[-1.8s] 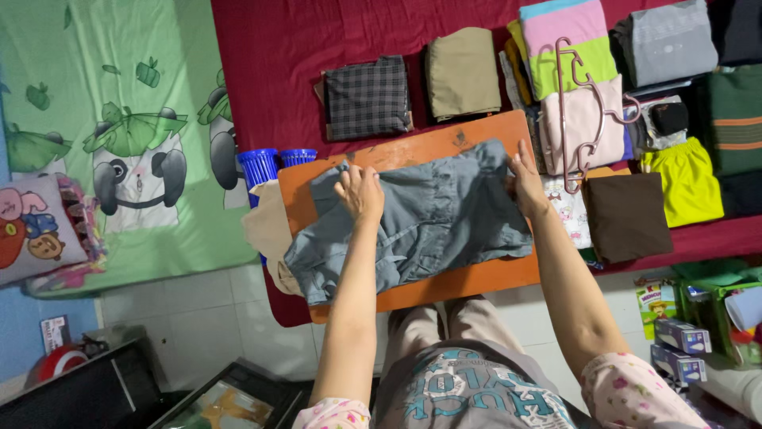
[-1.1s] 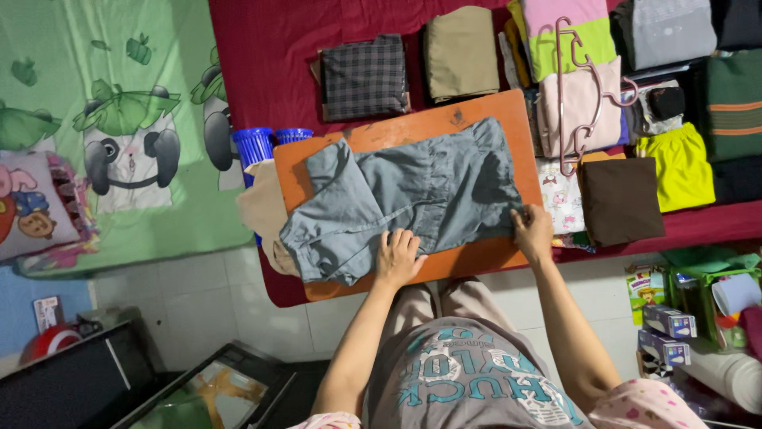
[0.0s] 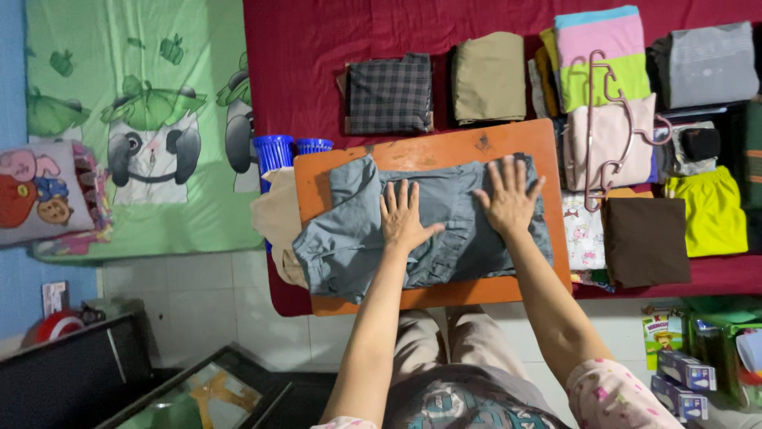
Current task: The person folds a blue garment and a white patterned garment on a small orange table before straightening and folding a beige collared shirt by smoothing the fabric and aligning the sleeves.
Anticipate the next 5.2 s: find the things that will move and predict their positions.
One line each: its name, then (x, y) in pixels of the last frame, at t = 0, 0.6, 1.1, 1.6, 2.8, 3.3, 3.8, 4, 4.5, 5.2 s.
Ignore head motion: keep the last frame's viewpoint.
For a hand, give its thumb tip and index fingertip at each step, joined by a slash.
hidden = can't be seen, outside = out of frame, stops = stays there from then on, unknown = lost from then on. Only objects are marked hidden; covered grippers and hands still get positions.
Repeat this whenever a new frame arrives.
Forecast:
blue-gray ruffled garment: (423, 226) (454, 218) (462, 220) (433, 217) (408, 233) (397, 243) (393, 242) (394, 239) (368, 255) (413, 243)
left hand: (441, 227)/(412, 183) (354, 216)/(337, 205) (371, 232)/(353, 219) (307, 250)/(301, 245) (263, 253)/(255, 246) (252, 249)/(248, 239) (250, 252)/(244, 239) (227, 255)/(223, 242) (199, 255)/(201, 238) (359, 237)/(354, 223)
right hand: (475, 193)/(493, 163) (547, 196)/(559, 194) (442, 208)/(435, 190) (492, 181)/(491, 170) (372, 195)/(370, 172) (364, 242)/(360, 238) (347, 250)/(347, 223) (331, 268)/(331, 233) (337, 259)/(325, 244) (469, 207)/(458, 190)

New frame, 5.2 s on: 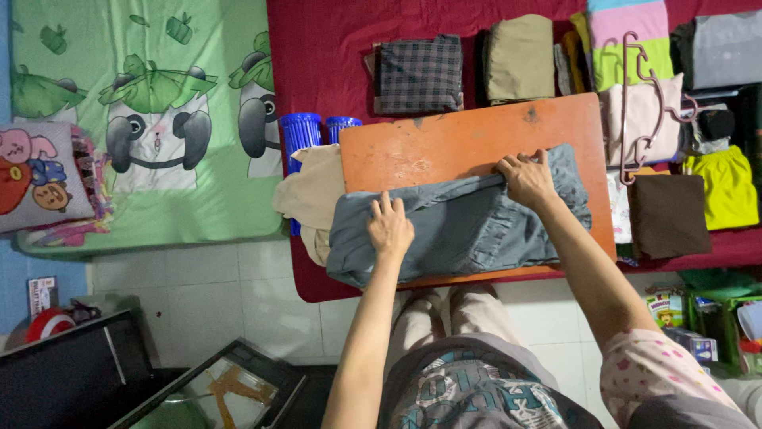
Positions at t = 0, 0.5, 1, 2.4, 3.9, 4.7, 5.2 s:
blue-gray ruffled garment: (458, 224) (464, 228) (464, 230) (507, 222) (477, 223) (479, 215) (497, 210)
left hand: (402, 219)/(397, 203) (394, 216)/(395, 212) (401, 240)/(406, 230) (416, 199)/(411, 182) (418, 272)/(397, 223) (481, 251)/(479, 186) (505, 228)/(490, 191)
right hand: (511, 188)/(500, 171) (554, 177)/(554, 173) (564, 184)/(602, 184) (585, 210)/(598, 179) (539, 220)/(553, 192) (556, 213)/(553, 205) (554, 215)/(575, 170)

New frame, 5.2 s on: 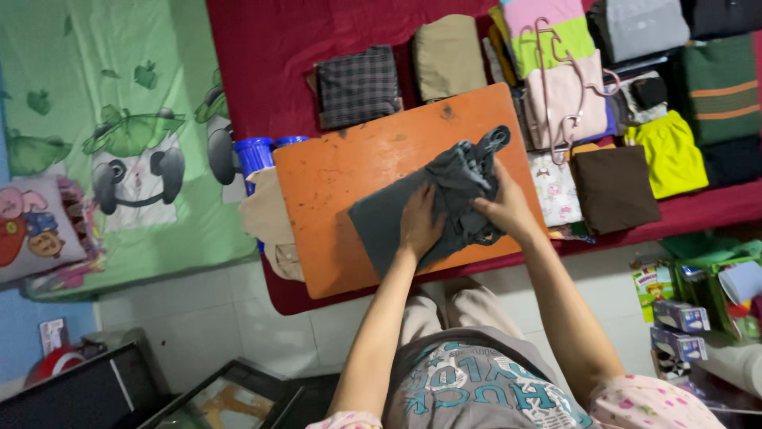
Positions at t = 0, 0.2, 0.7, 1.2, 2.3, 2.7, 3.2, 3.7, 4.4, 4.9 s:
blue-gray ruffled garment: (435, 205) (414, 218) (411, 222) (427, 206) (416, 183) stops
white patterned garment: (555, 191) (555, 191) (555, 191) (555, 191) (555, 191) (555, 191) (555, 191) (555, 191) (549, 190) (621, 216)
left hand: (447, 221)/(428, 188) (374, 220)/(385, 215) (390, 226)/(372, 224) (397, 202)/(389, 200) (425, 223)/(399, 197) (426, 223)/(388, 199) (427, 215)/(396, 199) (559, 261)/(560, 256) (526, 237)/(535, 239) (584, 201)/(607, 196)
right hand: (471, 201)/(483, 157) (420, 237)/(422, 191) (411, 239)/(403, 224) (458, 224)/(466, 196) (427, 217)/(422, 188) (428, 216)/(422, 188) (461, 221)/(459, 195) (589, 214)/(589, 208) (557, 213)/(554, 211) (642, 231)/(637, 225)

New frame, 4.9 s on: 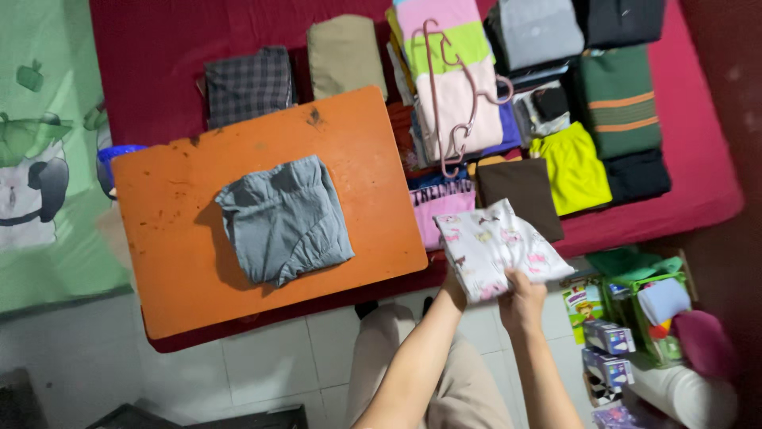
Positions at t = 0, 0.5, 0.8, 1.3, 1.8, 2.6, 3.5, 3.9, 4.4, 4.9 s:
blue-gray ruffled garment: (286, 219) (286, 219) (286, 219) (286, 219) (286, 219) (269, 190) (298, 268) (280, 246) (233, 125) (239, 122)
white patterned garment: (498, 248) (438, 233) (330, 239) (299, 227) (285, 236) (290, 234) (285, 224) (266, 202) (205, 74) (217, 78)
left hand: (465, 232)/(489, 225) (309, 221)/(371, 205) (277, 261)/(273, 232) (249, 240)/(246, 238) (252, 252)/(227, 238) (257, 234)/(230, 215) (240, 243)/(262, 239) (216, 220)/(239, 212) (165, 94)/(177, 89) (180, 93)/(169, 83)
right hand: (508, 267)/(507, 260) (501, 256)/(500, 224) (366, 240)/(365, 220) (329, 223)/(338, 217) (318, 234)/(327, 209) (303, 212)/(320, 184) (315, 216)/(314, 222) (298, 198)/(294, 202) (237, 76)/(239, 78) (243, 80)/(242, 75)

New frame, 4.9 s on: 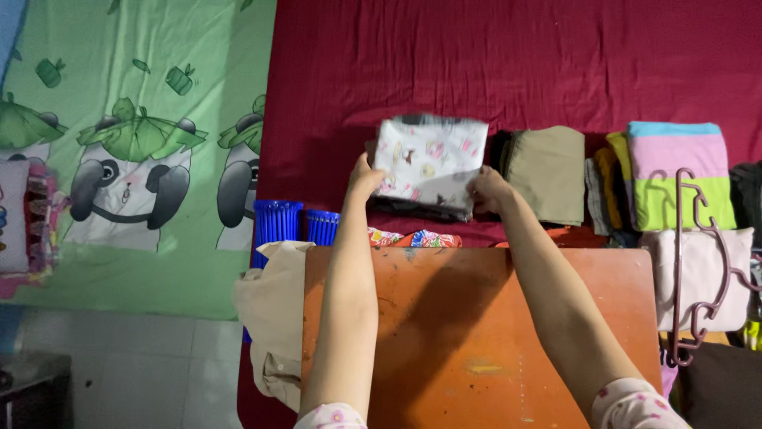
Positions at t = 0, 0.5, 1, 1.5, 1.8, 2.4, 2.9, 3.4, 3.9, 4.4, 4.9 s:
blue-gray ruffled garment: (424, 209) (433, 122) stops
beige collared shirt: (273, 318) (273, 318) (273, 318) (273, 318) (273, 318) (281, 322) outside outside (470, 415) outside outside
left hand: (385, 167)/(371, 151) (402, 187)/(396, 175) (420, 364)/(422, 350) outside outside/(298, 421) (294, 356)/(300, 344) outside/(186, 415) unknown
right hand: (466, 178)/(459, 169) (474, 192)/(482, 174) (470, 352)/(470, 321) outside/(369, 418) outside/(337, 424) (293, 401)/(288, 371) (294, 420)/(306, 368) outside outside/(630, 421) outside outside/(587, 423)

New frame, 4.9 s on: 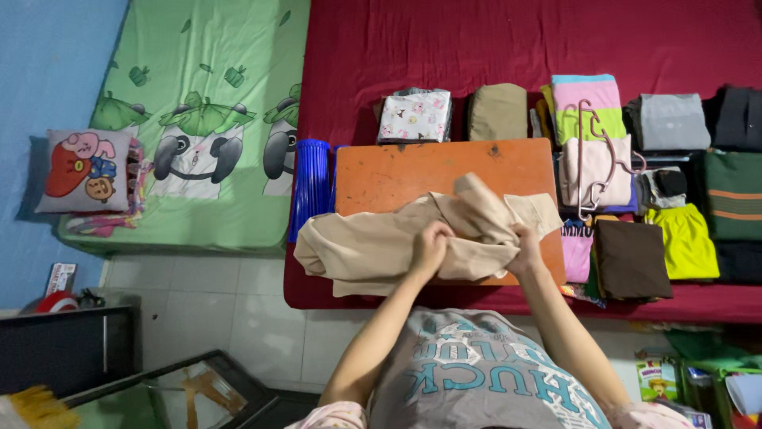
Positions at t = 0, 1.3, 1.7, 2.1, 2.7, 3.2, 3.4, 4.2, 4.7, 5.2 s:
beige collared shirt: (426, 242) (424, 234) (434, 232) (433, 239) (439, 237) (451, 244) (458, 247) (428, 222) (419, 228) (433, 240)
left hand: (441, 237)/(450, 236) (435, 200)/(437, 182) (434, 185)/(442, 189) (523, 266)/(534, 224) (479, 221)/(485, 207) (490, 241)/(504, 227) (498, 265)/(504, 265) (371, 171)/(390, 171) (383, 180)/(393, 179) (422, 249)/(425, 225)
right hand: (509, 227)/(495, 224) (497, 192)/(491, 178) (529, 189)/(536, 168) (458, 222)/(450, 209) (471, 198)/(466, 163) (483, 171)/(490, 152) (479, 189)/(483, 166) (639, 191)/(655, 177) (628, 183)/(639, 174) (536, 176)/(528, 177)

